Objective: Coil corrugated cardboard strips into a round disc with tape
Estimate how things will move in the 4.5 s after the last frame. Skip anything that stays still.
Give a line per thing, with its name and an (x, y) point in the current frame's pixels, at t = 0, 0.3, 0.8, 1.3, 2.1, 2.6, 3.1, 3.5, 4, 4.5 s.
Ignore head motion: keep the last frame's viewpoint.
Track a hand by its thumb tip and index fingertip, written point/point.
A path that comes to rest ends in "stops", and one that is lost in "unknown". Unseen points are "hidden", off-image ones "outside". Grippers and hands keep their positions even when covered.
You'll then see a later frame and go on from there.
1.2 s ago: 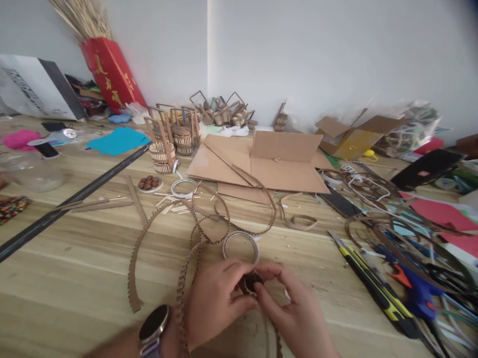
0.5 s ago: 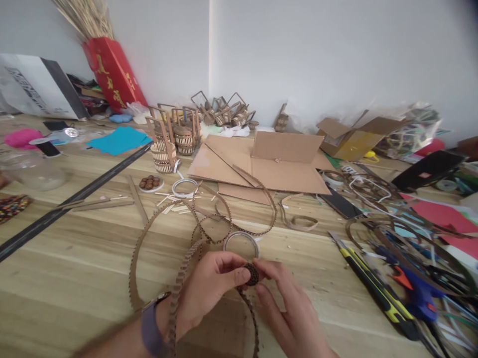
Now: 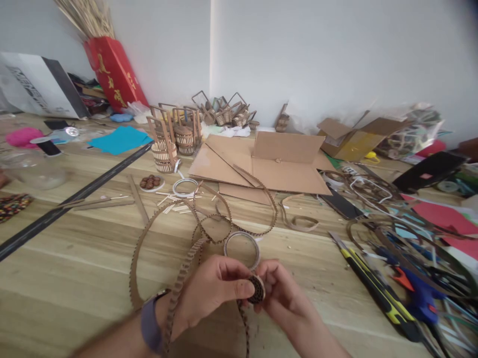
coiled corrugated cardboard strip: (255, 289) (246, 266) (242, 258) (243, 259) (236, 254) (253, 285) (255, 297) (253, 292) (250, 284) (250, 280)
left hand: (263, 291)/(263, 299) (253, 267)/(253, 273) (251, 258)/(245, 267) (253, 256)/(247, 271) (246, 253)/(243, 259) (259, 285)/(249, 283) (255, 299)/(250, 296) (249, 295)/(248, 291) (256, 288)/(251, 280) (250, 282)/(247, 289)
right hand: (256, 294)/(256, 278) (258, 285)/(255, 268) (250, 302)/(244, 300) (234, 300)/(224, 293) (254, 302)/(242, 294) (270, 283)/(261, 283) (260, 282)/(256, 273) (255, 280)/(252, 282) (256, 279)/(257, 280) (253, 278)/(256, 297)

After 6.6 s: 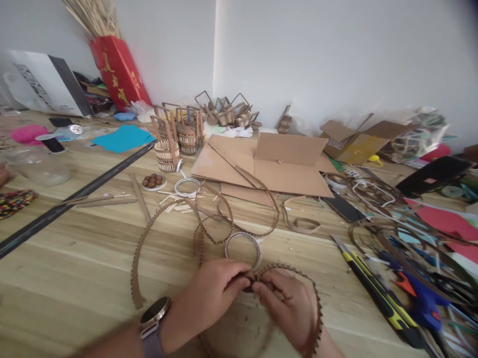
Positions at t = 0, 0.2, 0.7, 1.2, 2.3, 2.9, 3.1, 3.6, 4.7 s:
left hand: (247, 280)/(256, 274) (251, 291)/(255, 258) (254, 290)/(255, 265) (252, 297)/(258, 264) (248, 278)/(258, 266) (247, 277)/(257, 267) (246, 277)/(258, 269) (245, 278)/(260, 274) (242, 273)/(256, 266)
right hand: (251, 281)/(256, 301) (259, 271)/(261, 290) (256, 276)/(258, 296) (258, 276)/(257, 294) (255, 277)/(255, 297) (255, 277)/(260, 305) (252, 280)/(256, 304) (249, 281)/(257, 307) (251, 278)/(265, 305)

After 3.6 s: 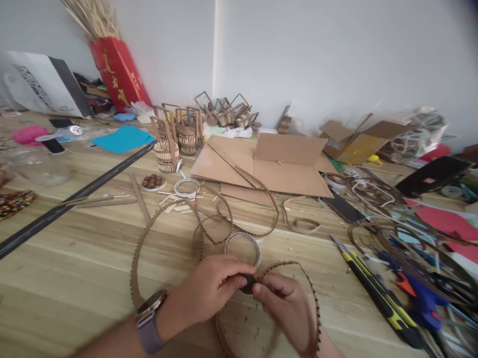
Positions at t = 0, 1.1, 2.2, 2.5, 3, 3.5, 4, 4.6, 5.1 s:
left hand: (244, 278)/(259, 274) (242, 273)/(255, 266) (242, 275)/(252, 264) (242, 273)/(256, 267) (243, 273)/(257, 262) (243, 273)/(257, 265) (241, 272)/(261, 266) (247, 290)/(257, 261) (245, 290)/(253, 267)
right hand: (248, 281)/(256, 307) (250, 279)/(265, 305) (252, 276)/(266, 304) (250, 277)/(262, 304) (251, 277)/(266, 306) (251, 277)/(264, 303) (250, 278)/(264, 303) (251, 276)/(260, 303) (244, 289)/(243, 289)

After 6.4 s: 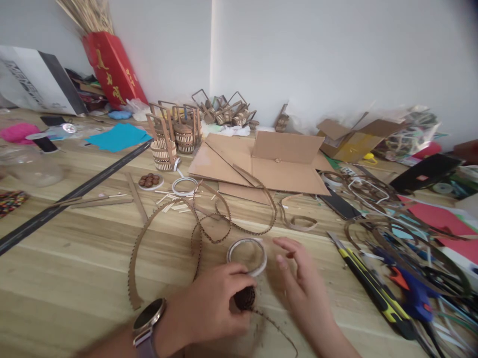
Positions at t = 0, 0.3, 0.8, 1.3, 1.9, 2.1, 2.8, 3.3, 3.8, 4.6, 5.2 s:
coiled corrugated cardboard strip: (244, 297) (247, 307) (243, 291) (244, 299) (247, 297) (245, 298) (247, 277) (250, 279) stops
small white piece of tape: hidden hidden hidden hidden hidden (301, 240) (264, 276) (263, 279) (262, 272) (257, 272) (257, 277)
left hand: (245, 319)/(258, 299) (248, 328)/(259, 313) (244, 307)/(254, 294) (245, 315)/(255, 303) (247, 316)/(259, 305) (246, 313)/(260, 298) (255, 294)/(261, 268) (257, 298)/(262, 269) (258, 299)/(262, 269) (254, 294)/(259, 272) (256, 300)/(261, 277)
right hand: (277, 256)/(271, 244) (274, 250)/(272, 238) (284, 248)/(281, 238) (275, 257)/(268, 253) (278, 252)/(278, 261) (296, 242)/(296, 248) (270, 272)/(267, 275) (265, 272)/(264, 277) (260, 277)/(259, 275) (256, 278)/(255, 269) (254, 284)/(253, 275)

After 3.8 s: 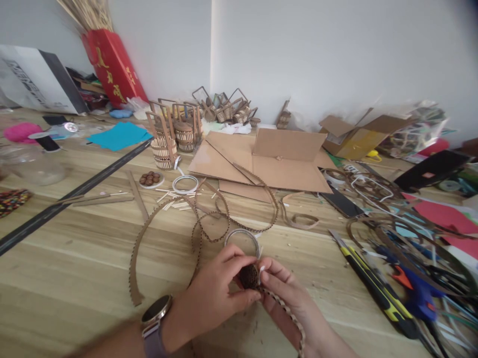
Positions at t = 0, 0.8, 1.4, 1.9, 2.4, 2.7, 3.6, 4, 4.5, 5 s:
small white piece of tape: (262, 270) (257, 270) (257, 274) (258, 278) (254, 273) (255, 276) (252, 271) stops
left hand: (258, 296)/(263, 267) (254, 292)/(260, 270) (257, 297)/(261, 274) (253, 294)/(264, 275) (247, 290)/(257, 272) (247, 292)/(258, 275) (244, 285)/(255, 267) stops
right hand: (261, 274)/(260, 273) (256, 276)/(255, 267) (255, 281)/(254, 273) (258, 275)/(252, 264) (253, 276)/(258, 281) (252, 280)/(260, 283) (257, 276)/(251, 278) (260, 277)/(251, 278) (259, 277)/(251, 278) (262, 273)/(253, 277)

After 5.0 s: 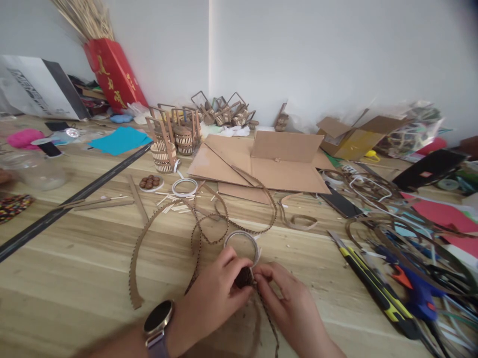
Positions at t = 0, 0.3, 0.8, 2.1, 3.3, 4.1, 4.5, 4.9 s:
coiled corrugated cardboard strip: (243, 277) (243, 276) (245, 280) (245, 280) (240, 272) (247, 278) (249, 285) (249, 292)
left hand: (241, 286)/(253, 269) (240, 283)/(251, 267) (242, 287)/(251, 274) (240, 288)/(249, 271) (240, 285)/(249, 264) (253, 276)/(249, 261) (260, 284)/(252, 266) (258, 296)/(254, 272)
right hand: (260, 274)/(252, 278) (258, 278)/(251, 281) (260, 282)/(257, 291) (263, 279)/(260, 288) (263, 279)/(259, 275) (262, 295)/(266, 301) (263, 295)/(266, 301) (258, 298)/(264, 296)

